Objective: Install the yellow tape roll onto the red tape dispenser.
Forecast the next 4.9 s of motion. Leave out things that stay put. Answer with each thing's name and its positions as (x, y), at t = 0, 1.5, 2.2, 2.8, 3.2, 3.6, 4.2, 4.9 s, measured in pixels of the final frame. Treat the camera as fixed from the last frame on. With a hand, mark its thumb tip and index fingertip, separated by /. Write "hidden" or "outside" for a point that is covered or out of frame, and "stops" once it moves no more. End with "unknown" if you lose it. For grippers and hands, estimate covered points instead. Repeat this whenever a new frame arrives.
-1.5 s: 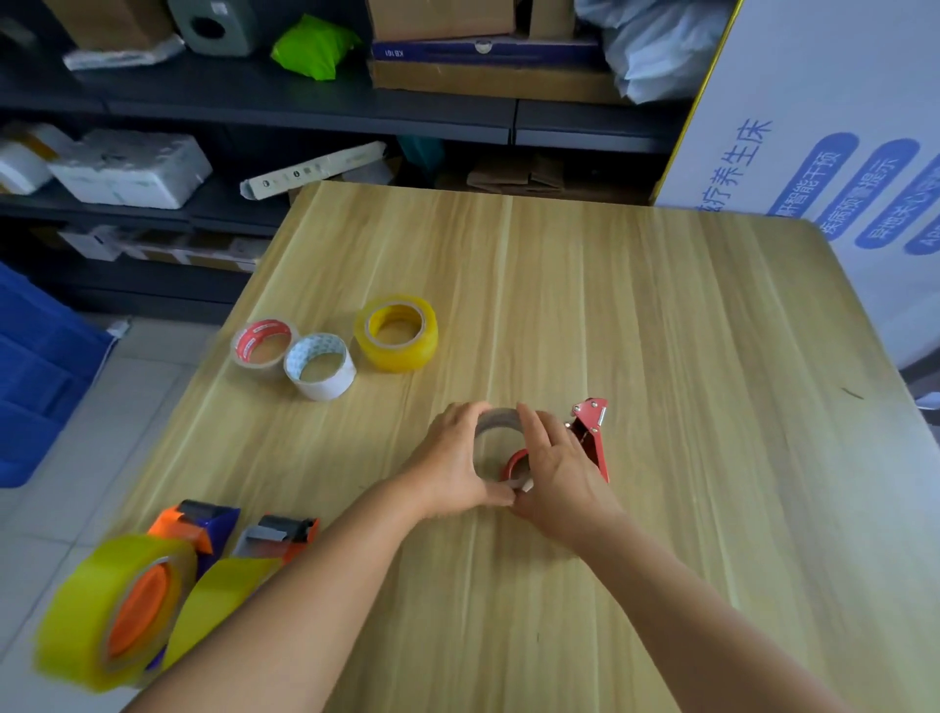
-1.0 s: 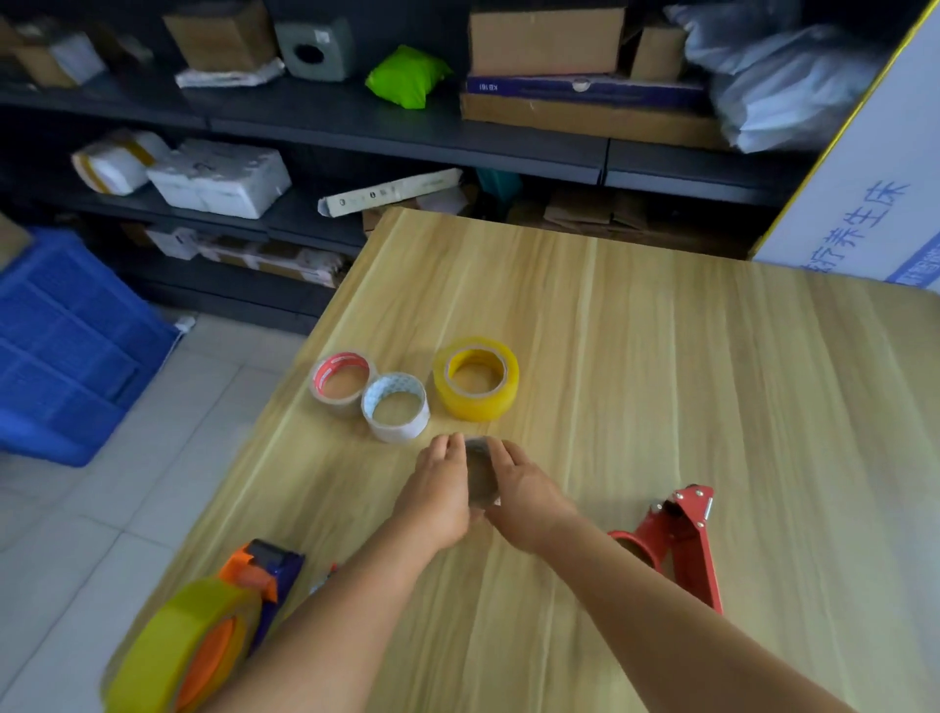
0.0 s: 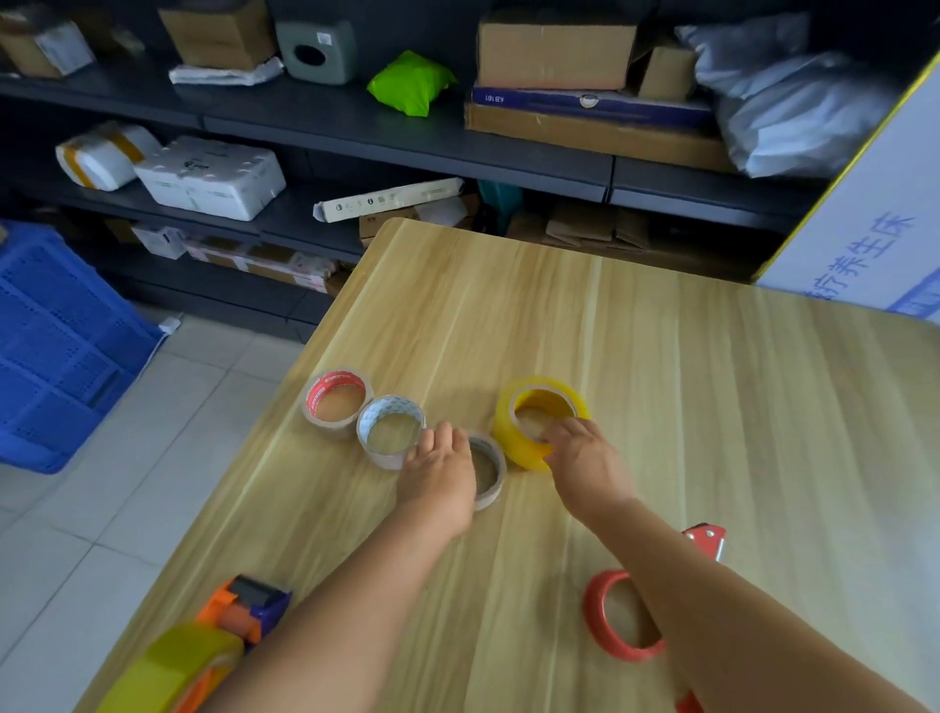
yellow tape roll: (540, 420) (633, 481) (646, 527) (629, 530) (630, 527) (612, 535) (616, 550) (621, 584)
left hand: (461, 496)/(457, 420) (631, 483)/(599, 441) (620, 539)/(631, 474) (599, 557)/(603, 491) (603, 564)/(603, 501) (620, 613)/(585, 540) (609, 533)/(604, 500) (580, 495)/(581, 517)
right hand: (553, 447)/(538, 428) (649, 520)/(649, 461) (651, 537)/(650, 485) (650, 578)/(661, 506) (640, 556)/(693, 474) (636, 540)/(637, 524) (625, 593)/(639, 531) (641, 558)/(607, 519)

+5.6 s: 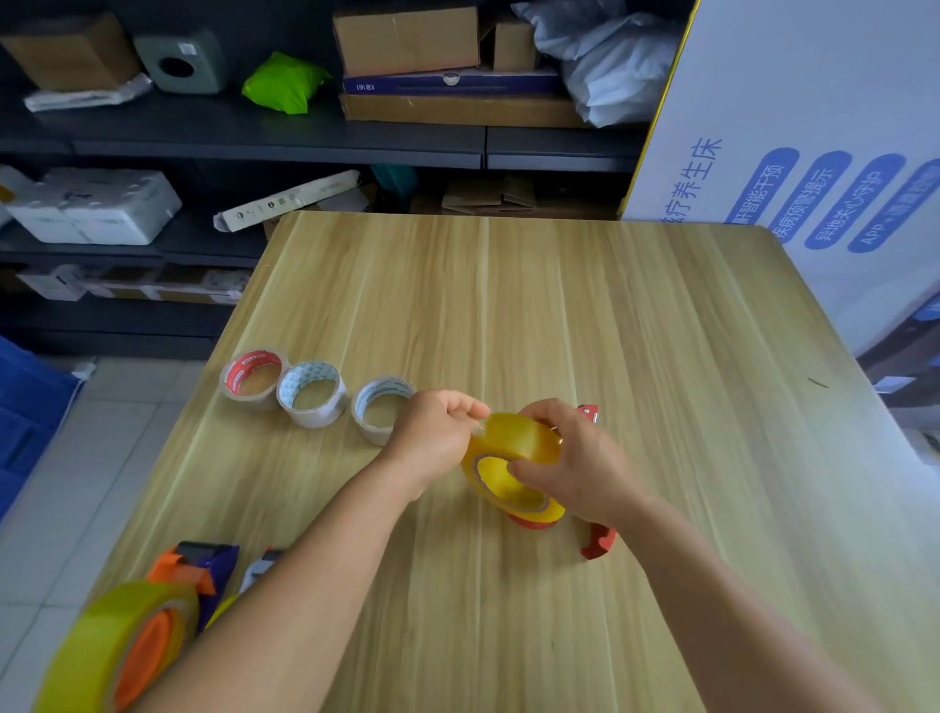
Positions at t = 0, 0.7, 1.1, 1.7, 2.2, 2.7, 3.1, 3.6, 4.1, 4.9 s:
yellow tape roll: (517, 468) (531, 482) (534, 481) (554, 467) (551, 479) (559, 472) (555, 465) (576, 462) (560, 461) (573, 465)
red tape dispenser: (576, 507) (576, 507) (576, 507) (568, 433) (551, 498) (523, 458) (518, 450) (523, 428) (541, 440) (555, 451)
left hand: (463, 415)/(490, 414) (509, 444)/(500, 451) (485, 453)/(500, 461) (526, 442)/(523, 445) (516, 436)/(513, 454) (470, 406)/(474, 414) (466, 385)/(473, 398) (487, 374)/(489, 388) (516, 355)/(511, 372) (507, 351)/(505, 368)
right hand: (509, 463)/(517, 416) (544, 464)/(547, 422) (494, 514)/(515, 484) (568, 496)/(551, 470) (543, 510)/(547, 470) (558, 511)/(549, 452) (526, 493)/(538, 419) (502, 453)/(529, 388) (517, 453)/(548, 390) (532, 462)/(549, 376)

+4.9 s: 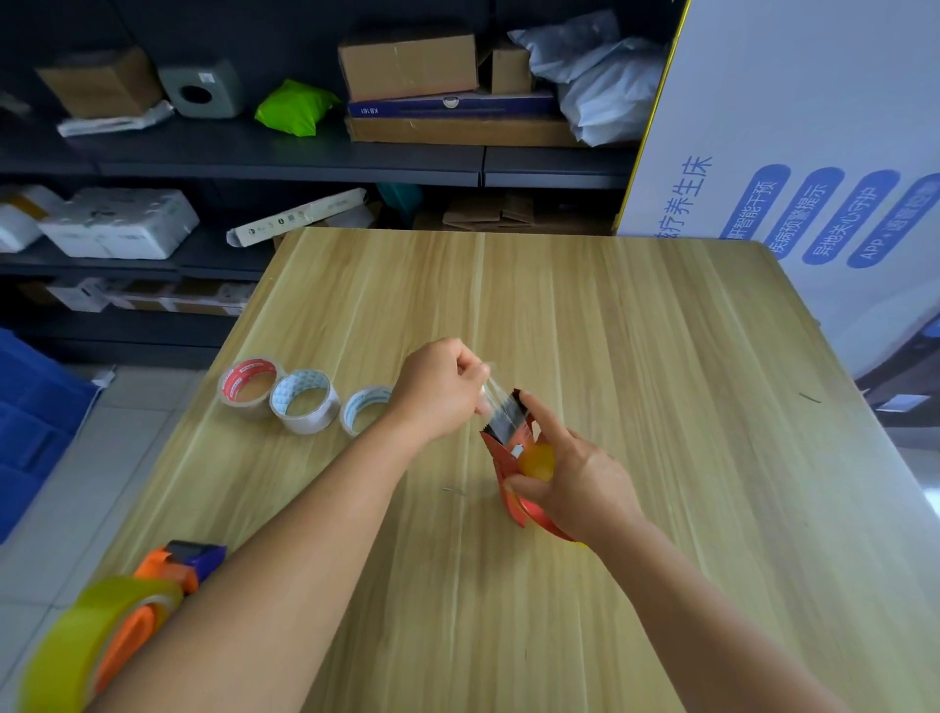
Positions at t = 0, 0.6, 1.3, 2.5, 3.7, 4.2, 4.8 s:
yellow tape roll: (543, 473) (539, 445) (538, 449) (522, 453) (515, 427) (504, 432) (518, 416)
red tape dispenser: (513, 456) (506, 425) (500, 430) (492, 439) (486, 402) (475, 405) (495, 383)
left hand: (480, 361)/(479, 377) (483, 318)/(487, 334) (470, 291)/(472, 307) (442, 247)/(451, 261) (430, 424)/(431, 427) (438, 440)/(445, 443) (446, 421)/(450, 427)
right hand: (505, 470)/(524, 386) (517, 460)/(548, 432) (521, 472)/(552, 441) (528, 479)/(547, 447) (526, 432)/(528, 381) (504, 418)/(510, 366) (527, 386)/(530, 356)

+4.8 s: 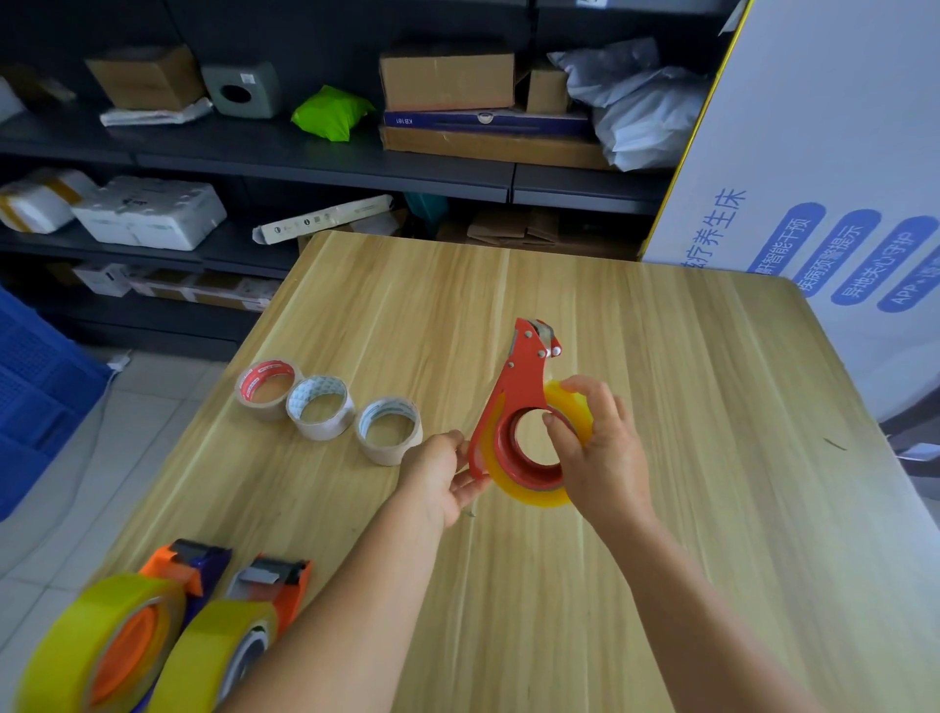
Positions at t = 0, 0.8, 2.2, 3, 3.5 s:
yellow tape roll: (539, 444) (515, 458) outside (349, 692) (350, 682)
red tape dispenser: (517, 407) (486, 429) outside outside (352, 711)
left hand: (463, 441)/(467, 448) (468, 475)/(472, 473) outside outside outside
right hand: (552, 415)/(558, 385) (521, 418)/(527, 392) outside (342, 658)/(345, 652) (340, 653)/(359, 639)

